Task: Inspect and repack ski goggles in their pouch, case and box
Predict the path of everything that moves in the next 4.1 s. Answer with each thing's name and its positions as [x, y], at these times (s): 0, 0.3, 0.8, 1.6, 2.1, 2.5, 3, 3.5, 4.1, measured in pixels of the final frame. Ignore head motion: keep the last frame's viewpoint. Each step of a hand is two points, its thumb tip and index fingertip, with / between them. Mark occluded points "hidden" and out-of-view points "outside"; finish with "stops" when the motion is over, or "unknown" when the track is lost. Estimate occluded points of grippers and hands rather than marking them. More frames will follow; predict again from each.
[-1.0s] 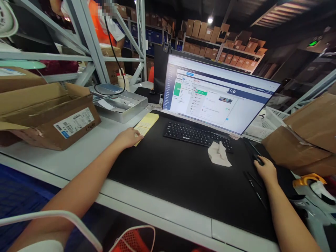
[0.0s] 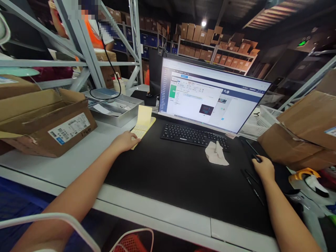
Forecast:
black computer mouse: [257, 159] [257, 159] [263, 158] [259, 157] [257, 157] [255, 157] stops
left hand: [140, 138]/[136, 140] [140, 139]/[137, 140] [142, 141]/[136, 133] [142, 140]/[137, 134] [141, 141]/[137, 133] [137, 145]/[128, 134] [132, 145]/[129, 134] [139, 139]/[133, 130] [142, 140]/[133, 130]
right hand: [253, 159]/[254, 157] [254, 159]/[255, 156] [263, 153]/[269, 149] [238, 144]/[239, 143] [253, 157]/[260, 154] [251, 157]/[256, 154] [251, 158]/[255, 155] [252, 158]/[258, 153] [251, 157]/[253, 153]

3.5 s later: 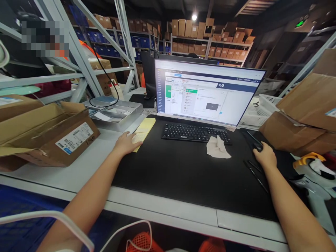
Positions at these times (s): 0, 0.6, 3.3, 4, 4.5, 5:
small cardboard box with shipping label: [54, 134] [54, 134] [54, 140] [110, 166] [160, 189] [160, 187]
black computer mouse: [258, 146] [257, 147] hidden [260, 159] stops
left hand: [141, 141]/[134, 134] [145, 142]/[135, 133] [46, 148]/outside unknown

